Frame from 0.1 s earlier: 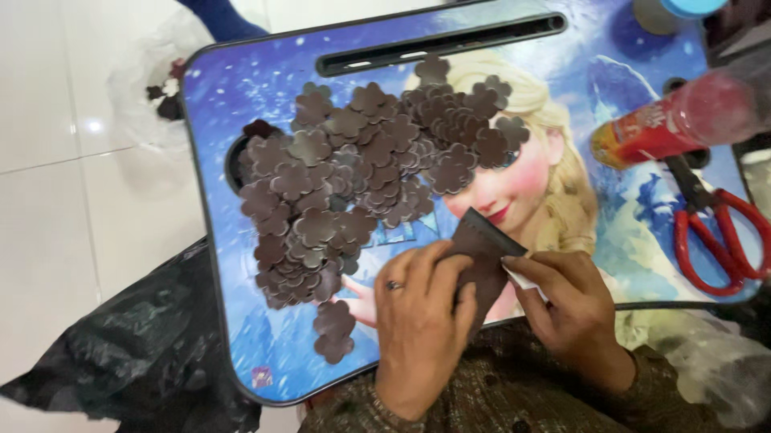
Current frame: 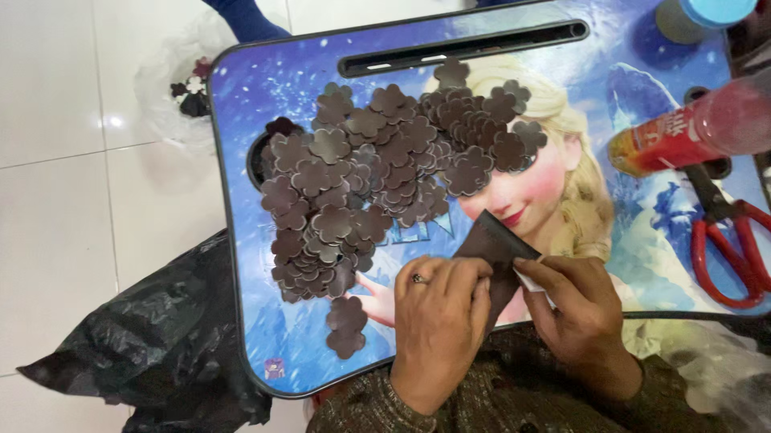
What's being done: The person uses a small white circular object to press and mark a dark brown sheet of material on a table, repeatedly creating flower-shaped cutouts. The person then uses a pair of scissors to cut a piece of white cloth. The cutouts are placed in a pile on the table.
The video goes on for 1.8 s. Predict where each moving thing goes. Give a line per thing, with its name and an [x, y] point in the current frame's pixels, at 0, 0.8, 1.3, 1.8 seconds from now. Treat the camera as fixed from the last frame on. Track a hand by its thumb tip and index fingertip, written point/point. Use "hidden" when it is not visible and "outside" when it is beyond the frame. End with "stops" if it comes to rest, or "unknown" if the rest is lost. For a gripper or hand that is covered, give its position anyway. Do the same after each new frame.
dark brown rectangular sheet: [490, 262] [483, 264] [508, 263] [508, 263]
small folded white cloth: [530, 278] [501, 277] [760, 242] outside
left hand: [486, 284]/[483, 266] [344, 307]/[338, 285] [466, 203]/[460, 176] [442, 211]/[433, 188]
right hand: [526, 281]/[524, 258] [510, 288]/[503, 259] [737, 230]/[729, 225] outside

